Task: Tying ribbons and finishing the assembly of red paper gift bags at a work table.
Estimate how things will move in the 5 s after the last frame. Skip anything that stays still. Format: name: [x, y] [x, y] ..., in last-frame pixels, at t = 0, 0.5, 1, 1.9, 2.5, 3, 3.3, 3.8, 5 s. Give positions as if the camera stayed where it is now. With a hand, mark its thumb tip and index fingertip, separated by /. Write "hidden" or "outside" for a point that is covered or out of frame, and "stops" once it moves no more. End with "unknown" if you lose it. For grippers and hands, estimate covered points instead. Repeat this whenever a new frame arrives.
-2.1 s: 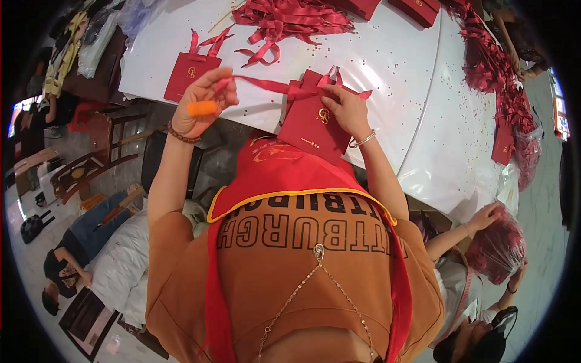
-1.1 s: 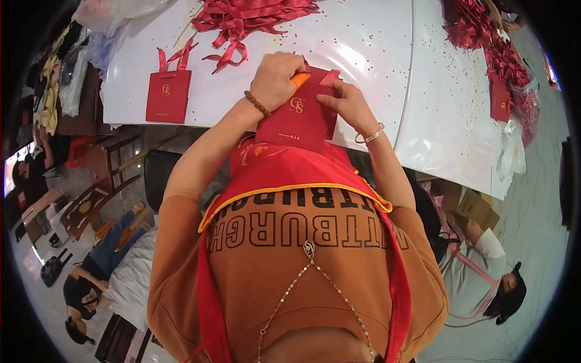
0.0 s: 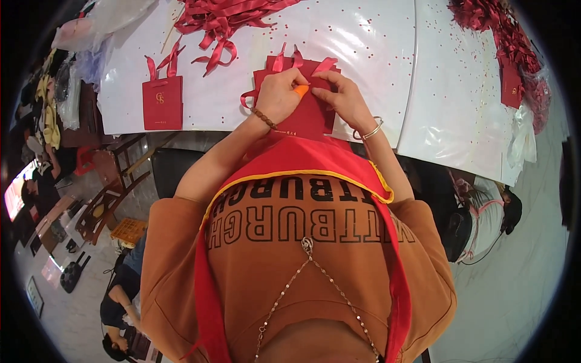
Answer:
red paper gift bag: [298, 107] [293, 111] [292, 118] [278, 128] [263, 141] [271, 146] [266, 161] [247, 175] [147, 119]
red satin ribbon: [247, 99] [247, 100] [250, 108] [266, 122] [269, 120] [264, 117] [249, 109] [281, 36] [157, 69]
left hand: [303, 85]/[302, 84] [302, 86]/[305, 78] [302, 89]/[306, 81] [294, 86]/[290, 85] [293, 56]/[289, 62] [281, 60]/[287, 45] [305, 65]/[291, 68] [246, 4]/[253, 7] [173, 84]/[156, 79]
right hand: [315, 89]/[314, 76] [313, 94]/[312, 81] [314, 95]/[315, 85] [308, 100]/[305, 91] [309, 102]/[308, 92] [307, 100]/[307, 91] [309, 92]/[314, 76] [303, 92]/[312, 57] [301, 79]/[298, 68]

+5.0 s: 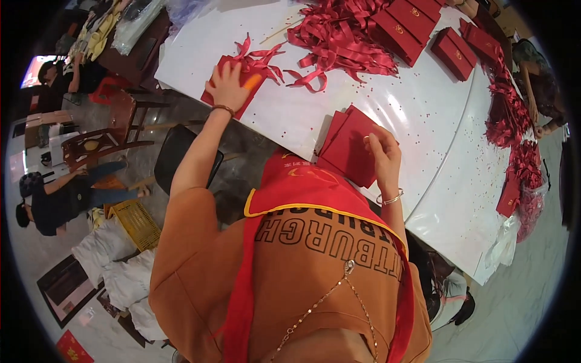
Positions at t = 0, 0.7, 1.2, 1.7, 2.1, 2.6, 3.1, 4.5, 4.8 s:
red paper gift bag: [231, 89] [245, 85] stops
red paper gift bag: [356, 145] [356, 145] [356, 145] [356, 145] [356, 145] [352, 149] [355, 153] [352, 158] [351, 157]
red satin ribbon: hidden [313, 77] [327, 99] [310, 84] [312, 119] [311, 103] [310, 109] [310, 111] [309, 105]
left hand: [248, 77]/[236, 63] [306, 82]/[303, 67] [311, 104]/[328, 86] [294, 79]/[294, 67] [322, 97]/[331, 90] [340, 122]/[343, 119] [350, 129]/[349, 126] [354, 130]/[356, 126] [358, 130]/[351, 122]
right hand: [370, 136]/[369, 126] [389, 144]/[387, 135] [443, 252]/[435, 229] [467, 311]/[462, 306] [464, 289]/[455, 285] [357, 136]/[365, 124] [360, 135]/[362, 125] [362, 140]/[362, 126] [360, 144]/[364, 135]

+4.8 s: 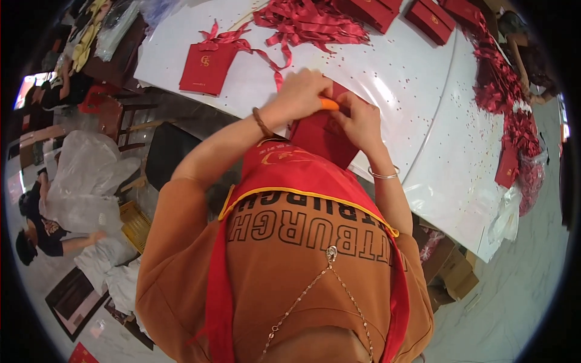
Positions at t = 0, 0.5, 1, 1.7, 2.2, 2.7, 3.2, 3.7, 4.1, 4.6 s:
red paper gift bag: [327, 129] [328, 127] [328, 125] [313, 121] [317, 120] [317, 126] [319, 128] [320, 128] [318, 127] [316, 127]
red satin ribbon: [278, 80] [283, 103] [282, 87] [278, 106] [313, 90] [286, 107] [287, 103] [289, 107] [290, 103] [315, 116]
left hand: [331, 99]/[322, 92] [323, 103]/[315, 101] [274, 61]/[261, 65] [298, 68]/[303, 60] [315, 85]/[327, 80] [329, 114]/[331, 106] [325, 123]/[326, 117] [335, 111]/[335, 108] [335, 107]/[340, 98] [330, 109]/[336, 101]
right hand: [334, 113]/[338, 104] [326, 115]/[330, 105] [332, 107]/[338, 97] [311, 101]/[316, 91] [340, 114]/[343, 102] [342, 118]/[349, 106] [343, 116]/[348, 107] [344, 116]/[347, 107] [344, 116]/[350, 105] [340, 117]/[343, 105]

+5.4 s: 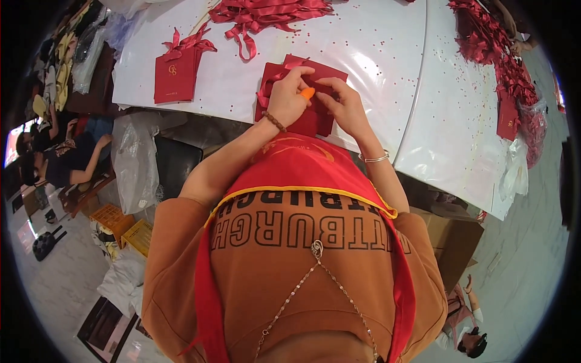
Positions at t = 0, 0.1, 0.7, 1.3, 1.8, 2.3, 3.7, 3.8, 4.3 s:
red paper gift bag: [293, 109] [293, 109] [286, 111] [285, 109] [285, 111] [342, 105] [297, 108] stops
red satin ribbon: [263, 94] [263, 94] [263, 108] [278, 109] [287, 105] [390, 61] hidden hidden hidden
red satin ribbon: hidden hidden hidden hidden hidden hidden [247, 96] [252, 100] [237, 76]
left hand: [309, 90]/[311, 75] [310, 88]/[312, 75] [303, 86]/[294, 86] [297, 45]/[290, 51] [321, 42]/[325, 38] [313, 60]/[322, 61] [254, 71]/[258, 63] [265, 77]/[268, 70] [279, 84]/[281, 80]
right hand: [320, 96]/[319, 83] [320, 99]/[319, 84] [312, 98]/[314, 86] [314, 103]/[313, 91] [313, 108]/[311, 96] [367, 80]/[355, 72] [297, 79]/[297, 69] [297, 78]/[297, 69] [295, 91]/[294, 80]

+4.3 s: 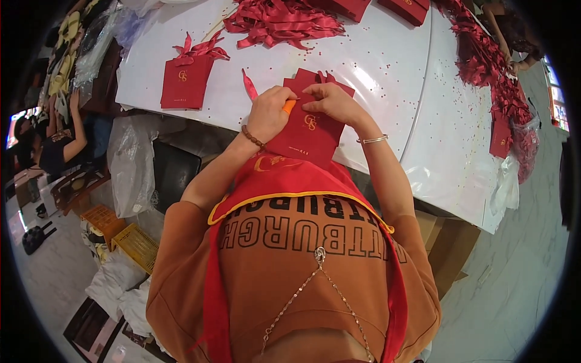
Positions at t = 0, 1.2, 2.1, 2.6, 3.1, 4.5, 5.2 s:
red satin ribbon: [251, 89] [249, 87] [262, 107] [266, 110] [255, 79] [307, 88] [280, 107]
left hand: [291, 101]/[293, 97] [294, 103]/[289, 94] [295, 69]/[296, 70] [257, 86]/[248, 87] [200, 53]/[195, 50] [315, 110]/[317, 106] [320, 110]/[323, 101]
right hand: [305, 109]/[303, 97] [304, 108]/[303, 95] [302, 112]/[305, 107] [309, 106]/[315, 97] [308, 106]/[312, 98] [327, 114]/[328, 104] [328, 114]/[330, 104]

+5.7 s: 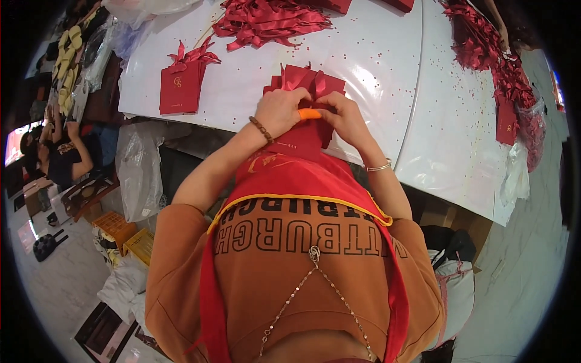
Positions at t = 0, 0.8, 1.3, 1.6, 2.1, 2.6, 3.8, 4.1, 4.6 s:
red paper gift bag: [293, 129] [285, 123] [286, 124] [285, 124] [278, 124] [283, 111] [176, 86] stops
red satin ribbon: [289, 83] [283, 117] [283, 117] [283, 118] [274, 62] [289, 70] [196, 54] stops
red satin ribbon: hidden hidden hidden hidden hidden hidden hidden [235, 46] [262, 61]
left hand: [312, 105]/[306, 99] [279, 54]/[276, 54] [281, 71]/[282, 66] [304, 78]/[298, 77] [282, 36]/[285, 44] [273, 90]/[268, 76] [258, 33]/[259, 24] [266, 41]/[265, 38] [264, 70]/[258, 66]
right hand: [317, 113]/[318, 103] [314, 113]/[313, 105] [314, 112]/[315, 104] [311, 113]/[311, 102] [302, 118]/[302, 94] [305, 87]/[309, 79] [294, 105]/[302, 77] [294, 106]/[302, 79] [298, 109]/[303, 81]

